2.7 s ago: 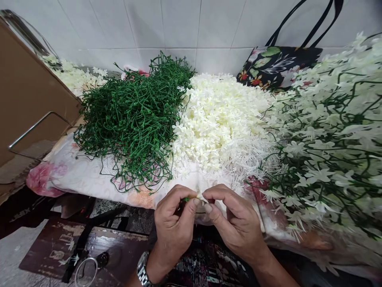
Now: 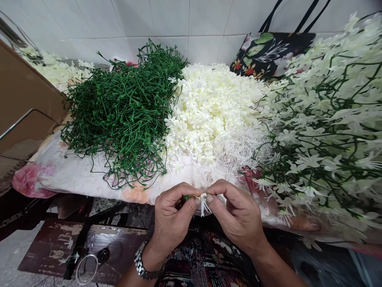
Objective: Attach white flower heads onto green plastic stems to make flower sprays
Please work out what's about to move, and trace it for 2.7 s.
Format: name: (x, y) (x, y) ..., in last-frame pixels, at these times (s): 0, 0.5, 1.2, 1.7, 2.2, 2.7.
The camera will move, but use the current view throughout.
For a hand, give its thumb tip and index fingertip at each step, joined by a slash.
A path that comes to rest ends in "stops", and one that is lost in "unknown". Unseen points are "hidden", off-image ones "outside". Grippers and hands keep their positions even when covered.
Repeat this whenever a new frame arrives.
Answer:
green plastic stem: (186, 198) (186, 194) (186, 190) (183, 189) (175, 199) (176, 201)
white flower head with stamens: (203, 199) (202, 199) (202, 190) (198, 188) (180, 183) (181, 183)
left hand: (200, 197)/(204, 200) (201, 196)/(203, 196) (197, 190)/(199, 193) (202, 190)/(195, 197) (180, 182)/(180, 189) (180, 183)/(179, 186)
right hand: (209, 195)/(205, 201) (208, 194)/(211, 208) (206, 194)/(208, 202) (202, 194)/(203, 203) (221, 176)/(222, 185) (223, 172)/(221, 179)

